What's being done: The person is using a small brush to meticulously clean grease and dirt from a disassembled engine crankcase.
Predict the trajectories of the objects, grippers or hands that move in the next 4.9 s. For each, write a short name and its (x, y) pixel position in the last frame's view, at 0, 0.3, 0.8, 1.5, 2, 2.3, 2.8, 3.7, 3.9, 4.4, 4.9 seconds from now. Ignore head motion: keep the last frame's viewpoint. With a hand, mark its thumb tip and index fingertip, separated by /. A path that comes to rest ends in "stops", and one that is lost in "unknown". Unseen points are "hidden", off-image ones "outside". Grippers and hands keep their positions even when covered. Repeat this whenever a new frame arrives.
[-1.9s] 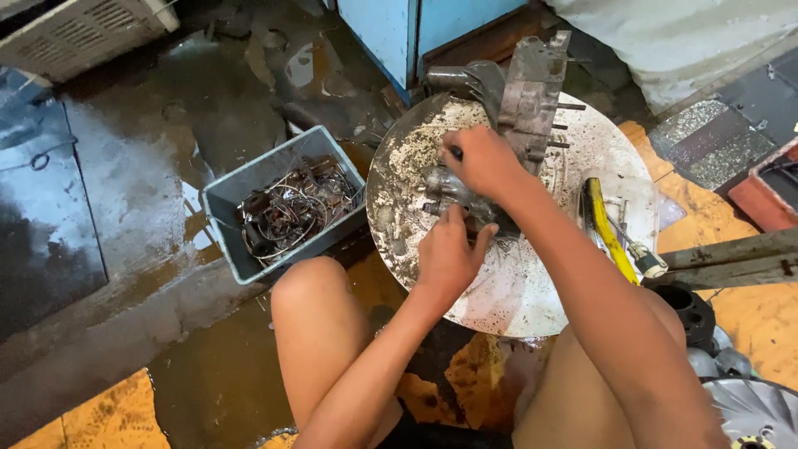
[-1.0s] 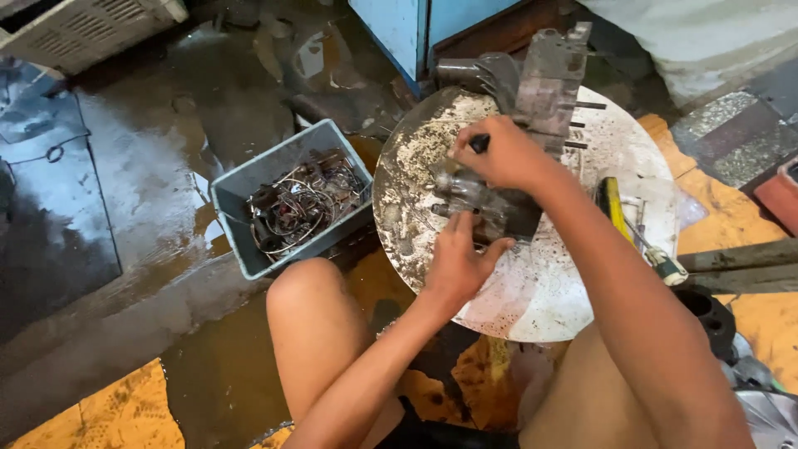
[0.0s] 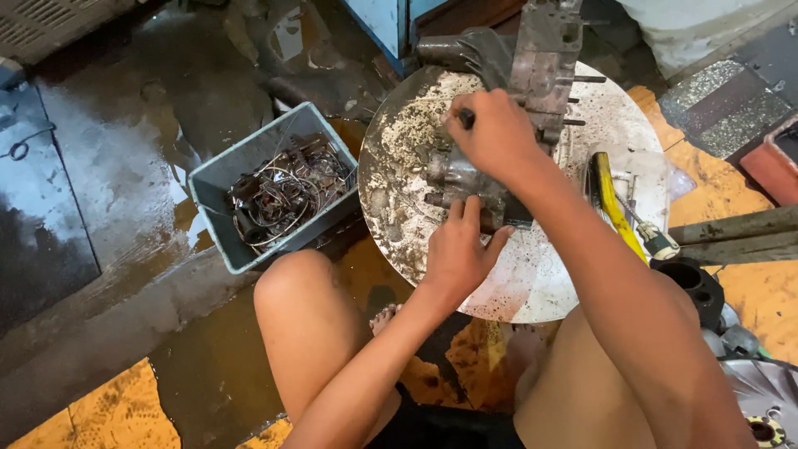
small paintbrush with yellow ferrule and black-tipped handle: (460, 123) (464, 121) (463, 120) (486, 149) (533, 198) (572, 189) (510, 250) (519, 240) (535, 248) (533, 267) (545, 236)
grey metal engine crankcase: (520, 110) (520, 111) (520, 112) (513, 111) (508, 120) (507, 120) (496, 122) stops
left hand: (506, 228)/(480, 213) (507, 231)/(479, 215) (508, 231)/(479, 213) (504, 234)/(476, 213) (501, 237)/(463, 229) (498, 239)/(461, 233) (468, 243)/(437, 236) (452, 250)/(431, 229) (460, 249)/(437, 221) (451, 248)/(439, 220) (448, 250)/(439, 222)
right hand: (444, 130)/(447, 131) (452, 133)/(447, 136) (451, 129)/(448, 132) (479, 154)/(479, 156) (534, 214)/(520, 216) (559, 209)/(556, 207) (514, 262)/(512, 266) (541, 265)/(516, 251) (533, 261)/(549, 268) (533, 278)/(546, 287) (544, 255)/(542, 252)

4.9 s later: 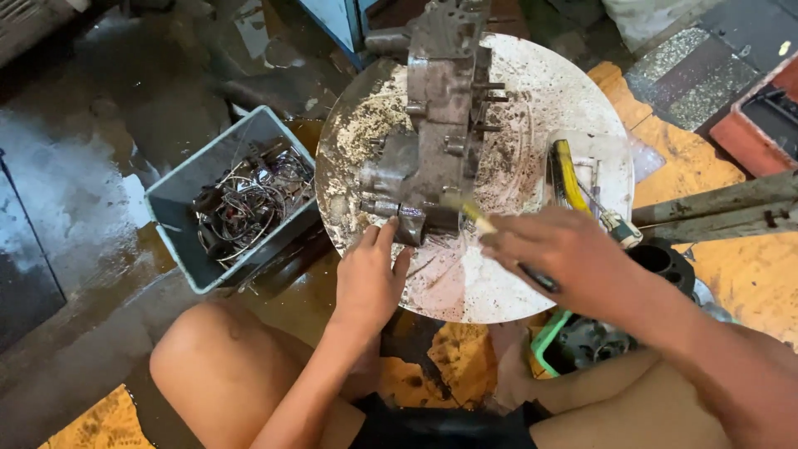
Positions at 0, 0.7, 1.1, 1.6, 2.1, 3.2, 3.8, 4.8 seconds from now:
small paintbrush with yellow ferrule and black-tipped handle: (496, 238) (492, 228) (477, 222) (461, 231) (463, 251) (454, 221) (501, 126) (486, 144)
left hand: (407, 256)/(395, 227) (409, 255)/(395, 225) (407, 256)/(394, 223) (407, 258)/(394, 221) (410, 261)/(395, 223) (415, 290)/(397, 220) (427, 291)/(399, 224) (428, 290)/(399, 222)
right hand: (495, 259)/(494, 256) (505, 243)/(486, 237) (490, 238)/(466, 230) (458, 253)/(460, 254) (459, 269)/(460, 267) (454, 235)/(452, 240) (489, 146)/(485, 153) (477, 167)/(477, 161)

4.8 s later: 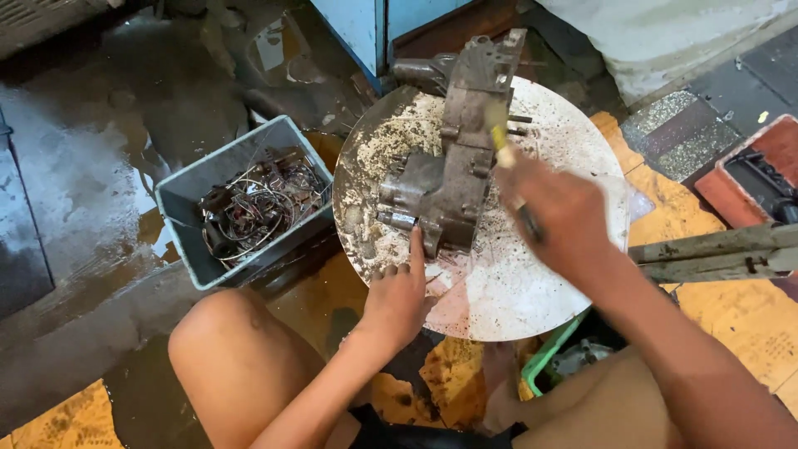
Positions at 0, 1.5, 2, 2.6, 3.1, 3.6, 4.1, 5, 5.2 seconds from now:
small paintbrush with yellow ferrule and black-tipped handle: (511, 170) (453, 258) (473, 228) (479, 247) (531, 237) (501, 278) (482, 281) (499, 255) (497, 253)
right hand: (501, 189)/(501, 185) (453, 270)/(454, 270) (488, 249)/(477, 246) (480, 263)/(486, 266) (524, 253)/(509, 244) (494, 288)/(498, 291) (468, 291)/(475, 298) (485, 254)/(472, 250) (491, 252)/(477, 252)

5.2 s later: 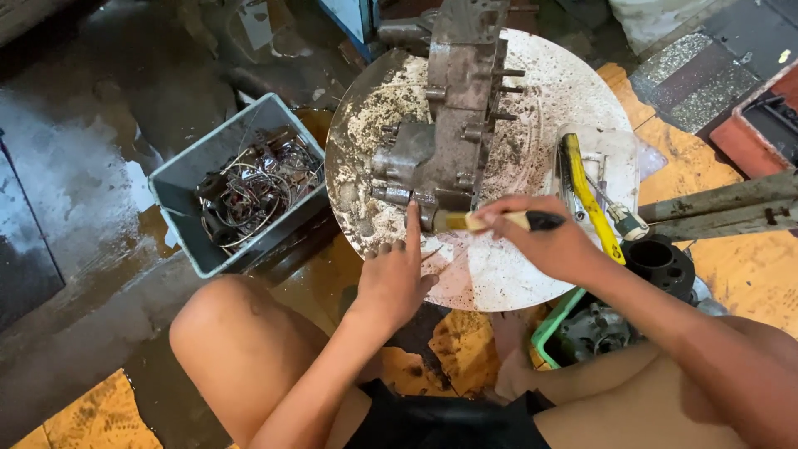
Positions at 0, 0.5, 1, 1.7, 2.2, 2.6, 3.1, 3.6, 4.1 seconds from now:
small paintbrush with yellow ferrule and black-tipped handle: (496, 221) (495, 219) (502, 218) (501, 227) (494, 210) (493, 218) (500, 244) (481, 241) (350, 227)
left hand: (436, 283)/(408, 212) (435, 284)/(410, 213) (431, 279)/(399, 219) (416, 257)/(385, 218) (414, 252)/(380, 193) (418, 256)/(381, 198) (424, 259)/(388, 202) (454, 259)/(449, 198) (333, 242)/(340, 242)
right hand: (490, 220)/(475, 221) (488, 220)/(476, 215) (489, 217)/(502, 206) (527, 232)/(505, 209) (511, 229)/(495, 213) (526, 243)/(514, 228) (516, 257)/(515, 253) (495, 250)/(493, 246) (490, 226)/(484, 203)

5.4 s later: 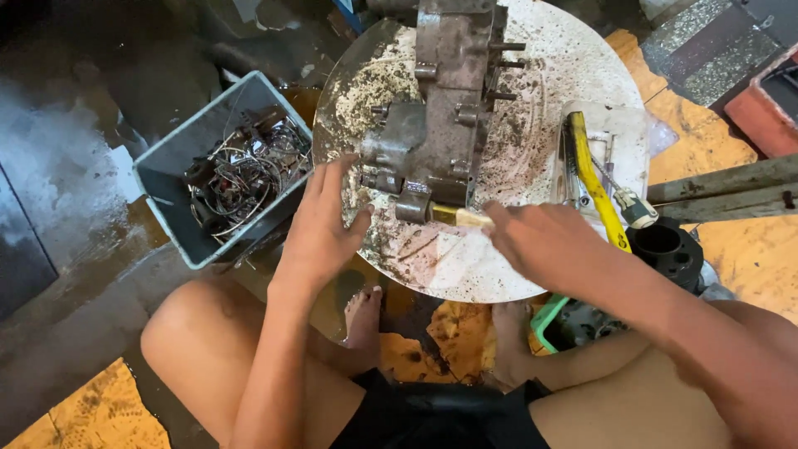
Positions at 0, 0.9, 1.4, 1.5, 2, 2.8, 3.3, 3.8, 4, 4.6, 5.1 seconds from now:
small paintbrush with yellow ferrule and black-tipped handle: (478, 221) (475, 221) (491, 217) (486, 229) (482, 221) (482, 222) (489, 228) (484, 242) (500, 244) (494, 213) (520, 193)
left hand: (366, 211)/(355, 157) (380, 222)/(377, 199) (375, 228)/(377, 213) (376, 229)/(377, 214) (374, 234)/(376, 217) (380, 228)/(385, 206) (386, 231)/(385, 207) (387, 233)/(383, 211) (386, 235)/(379, 211) (471, 280)/(471, 257) (427, 230)/(419, 220)
right hand: (502, 240)/(500, 226) (500, 239)/(493, 242) (498, 235)/(498, 238) (494, 242)/(489, 251) (501, 228)/(481, 230) (500, 236)/(487, 237) (498, 242)/(492, 244) (502, 247)/(486, 248) (512, 251)/(500, 247) (481, 249)/(476, 238) (554, 191)/(551, 180)

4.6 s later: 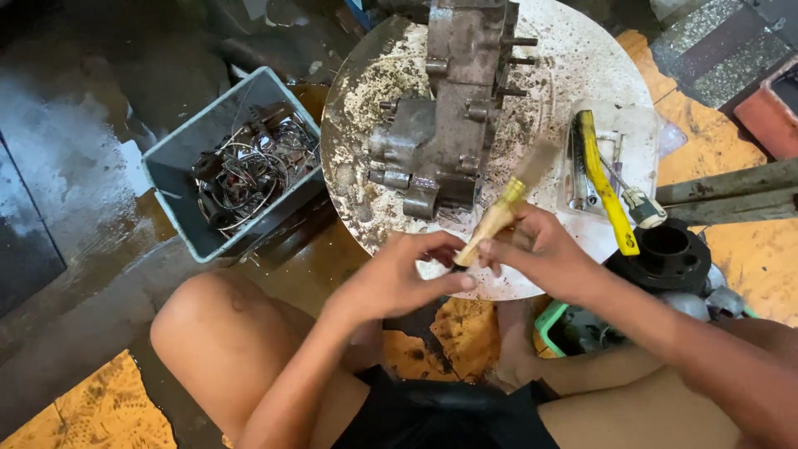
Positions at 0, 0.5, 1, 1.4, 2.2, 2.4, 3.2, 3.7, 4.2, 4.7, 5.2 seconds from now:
small paintbrush with yellow ferrule and black-tipped handle: (500, 211) (525, 192) (451, 215) (398, 203) (375, 197) (377, 195) (374, 192) (372, 192) (373, 204) (390, 200) (378, 195)
left hand: (476, 277)/(475, 254) (432, 227)/(424, 217) (404, 210)/(412, 190) (353, 204)/(355, 201) (373, 189)/(369, 204) (386, 189)/(372, 206) (387, 183)/(365, 207) (385, 195)/(365, 198) (387, 212)/(368, 216) (397, 207)/(393, 206) (355, 209)/(378, 192)
right hand: (486, 247)/(481, 236) (560, 190)/(557, 179) (466, 234)/(468, 216) (497, 192)/(492, 173) (514, 222)/(504, 205) (513, 224)/(500, 203) (512, 226)/(500, 199) (487, 214)/(470, 173) (488, 214)/(463, 177) (494, 214)/(474, 174) (493, 218)/(473, 173)

